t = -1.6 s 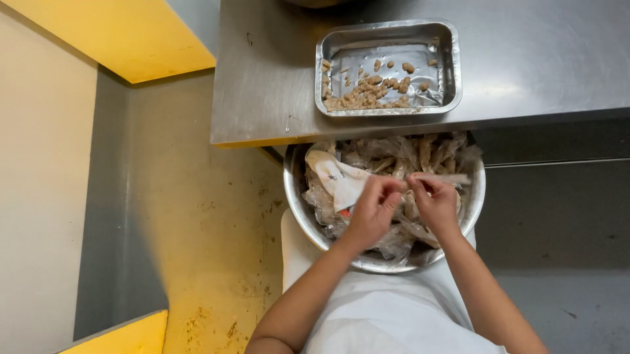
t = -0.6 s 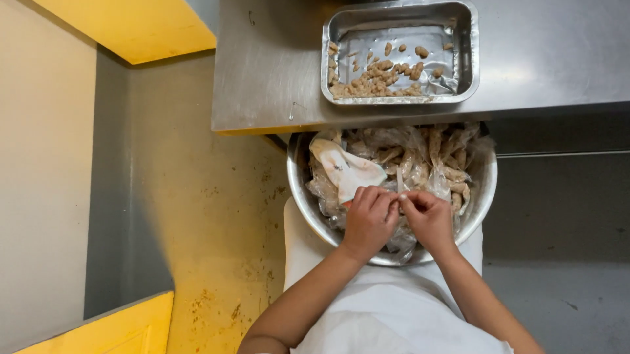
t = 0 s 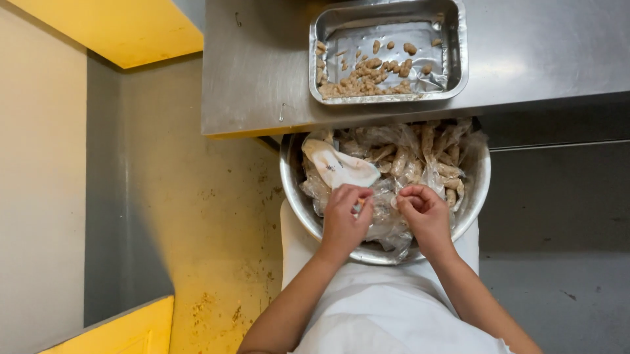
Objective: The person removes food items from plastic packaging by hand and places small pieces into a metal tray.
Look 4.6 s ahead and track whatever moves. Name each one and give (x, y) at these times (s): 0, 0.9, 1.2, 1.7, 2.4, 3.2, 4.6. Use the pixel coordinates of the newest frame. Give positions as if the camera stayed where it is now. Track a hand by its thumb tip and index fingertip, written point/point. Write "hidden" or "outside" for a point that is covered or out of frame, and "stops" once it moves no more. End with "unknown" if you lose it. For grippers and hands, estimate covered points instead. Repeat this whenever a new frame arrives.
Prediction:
white patterned cloth: (340, 166) (340, 166) (349, 175) (365, 180) (318, 159) stops
plastic-wrapped sausage: (396, 202) (389, 217) (390, 214) (358, 198) outside hidden hidden
plastic-wrapped sausage: hidden hidden hidden hidden hidden (434, 186) (382, 195)
small metal pin: (282, 112) (282, 112) (282, 112) (282, 112) (282, 112) (282, 112) (376, 175)
left hand: (370, 202)/(372, 197) (380, 188)/(382, 187) (367, 199)/(362, 191) (349, 178)/(350, 174) (373, 93)/(365, 38) (446, 167)/(464, 146) (364, 174)/(380, 171)
right hand: (399, 201)/(402, 191) (389, 194)/(378, 195) (392, 195)/(384, 193) (369, 211)/(365, 216) (436, 171)/(434, 168) (437, 163)/(422, 151) (398, 176)/(396, 171)

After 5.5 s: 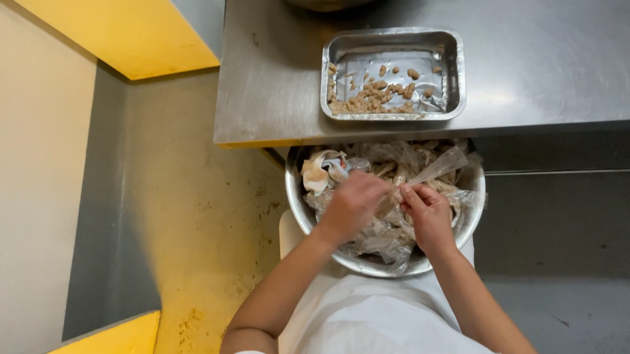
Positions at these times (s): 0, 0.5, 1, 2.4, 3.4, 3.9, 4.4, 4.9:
white patterned cloth: (323, 169) (323, 169) (323, 169) (323, 169) (325, 165) (362, 186) (374, 187) (380, 185)
plastic-wrapped sausage: (390, 203) (389, 189) (383, 211) (385, 211) (386, 220) (365, 210) (395, 203) (408, 152)
small metal pin: (328, 146) (301, 127) stops
left hand: (388, 189)/(395, 189) (366, 173)/(360, 149) (375, 180)/(383, 189) (379, 211)/(378, 210) (339, 187)/(340, 182) (368, 195)/(372, 202) (387, 224)/(397, 198) (416, 161)/(423, 139)
right hand: (405, 190)/(402, 189) (392, 196)/(393, 197) (395, 186)/(389, 190) (388, 211)/(392, 192) (384, 199)/(375, 199) (371, 217)/(365, 220) (444, 198)/(445, 184) (442, 202)/(446, 200)

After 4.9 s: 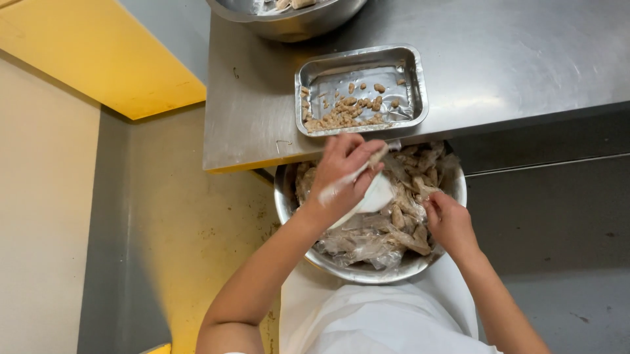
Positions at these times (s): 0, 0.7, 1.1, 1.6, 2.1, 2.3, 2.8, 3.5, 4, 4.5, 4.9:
plastic-wrapped sausage: (425, 193) (414, 192) (380, 204) (383, 220) (378, 199) (381, 202) (379, 202) (369, 231) (373, 219) (442, 191) (393, 195)
left hand: (383, 165)/(385, 145) (420, 181)/(418, 182) (379, 182)/(385, 196) (272, 163)/(277, 153) (367, 201)/(369, 202) (371, 202)/(371, 205) (276, 134)/(279, 135) (350, 175)/(355, 188) (366, 212)/(366, 206) (321, 133)/(322, 136) (371, 205)/(359, 175)
right hand: (425, 204)/(428, 202) (429, 179)/(415, 170) (387, 198)/(369, 185) (383, 201)/(378, 208) (380, 194)/(377, 195) (383, 191)/(378, 195) (375, 206)/(372, 208) (369, 216)/(356, 218) (371, 212)/(368, 214) (453, 201)/(445, 210) (393, 196)/(392, 200)

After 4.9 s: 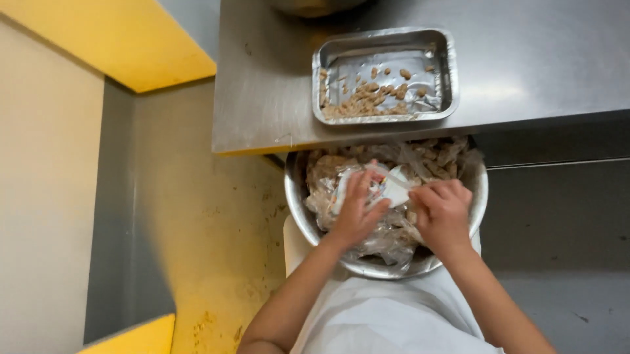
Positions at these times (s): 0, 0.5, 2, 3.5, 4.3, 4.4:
plastic-wrapped sausage: (413, 193) (378, 211) (410, 215) hidden hidden hidden
plastic-wrapped sausage: hidden hidden hidden (409, 206) (425, 194) (424, 197)
left hand: (390, 202)/(379, 170) (374, 185)/(380, 193) (407, 201)/(405, 200) (385, 196)/(370, 156) (432, 177)/(437, 171) (429, 175)/(437, 184)
right hand: (413, 193)/(411, 198) (390, 201)/(387, 196) (408, 216)/(402, 212) (420, 190)/(412, 184) (435, 184)/(423, 184) (428, 190)/(416, 175)

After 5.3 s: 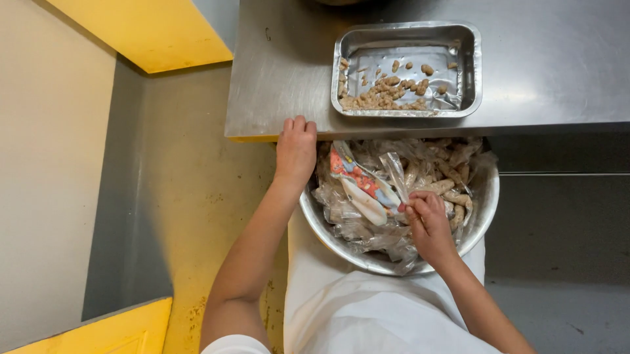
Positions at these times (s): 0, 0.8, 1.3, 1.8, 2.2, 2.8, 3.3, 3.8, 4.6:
white patterned cloth: (361, 185) (361, 185) (361, 185) (361, 185) (361, 185) (361, 185) (361, 185) (361, 185) (379, 170)
plastic-wrapped sausage: (408, 207) (408, 203) (414, 201) (412, 210) (468, 208) (406, 212) (405, 207) (403, 222) (411, 222)
small metal pin: hidden (381, 205) (322, 105) stops
left hand: (313, 134)/(309, 132) (407, 197)/(412, 195) (327, 116)/(334, 106) (407, 211)/(403, 206) (373, 135)/(379, 102) (393, 188)/(400, 198) (400, 208)/(402, 203) (399, 223)/(398, 218) (402, 210)/(397, 192)
right hand: (408, 208)/(404, 213) (417, 189)/(415, 186) (414, 194)/(403, 204) (414, 212)/(410, 214) (463, 212)/(462, 214) (411, 190)/(405, 194) (405, 208)/(405, 206) (404, 222)/(410, 217) (412, 210)/(406, 210)

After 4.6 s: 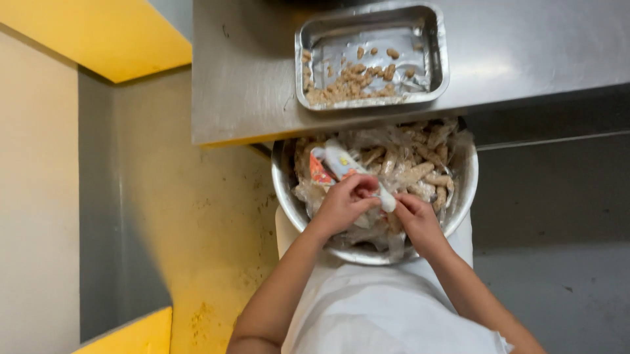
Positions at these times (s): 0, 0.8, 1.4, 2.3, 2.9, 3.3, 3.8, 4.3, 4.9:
white patterned cloth: (345, 171) (333, 178) stops
plastic-wrapped sausage: hidden (392, 182) (404, 175) (390, 196) (387, 194) (388, 201) (390, 212) (386, 200) (399, 190)
small metal pin: (288, 102) (288, 102) (288, 102) hidden hidden (273, 113) (265, 119) stops
left hand: (382, 202)/(375, 184) (377, 203)/(383, 170) (403, 158)/(401, 174) (292, 138)/(288, 121) (376, 185)/(375, 188) (271, 104)/(275, 101) (380, 182)/(382, 182) (382, 209)/(376, 206) (371, 192)/(358, 156)
right hand: (392, 200)/(387, 200) (399, 155)/(389, 147) (410, 155)/(402, 154) (392, 193)/(385, 197) (392, 179)/(391, 188) (398, 178)/(390, 190) (387, 196)/(378, 196) (380, 207)/(384, 211) (399, 191)/(403, 199)

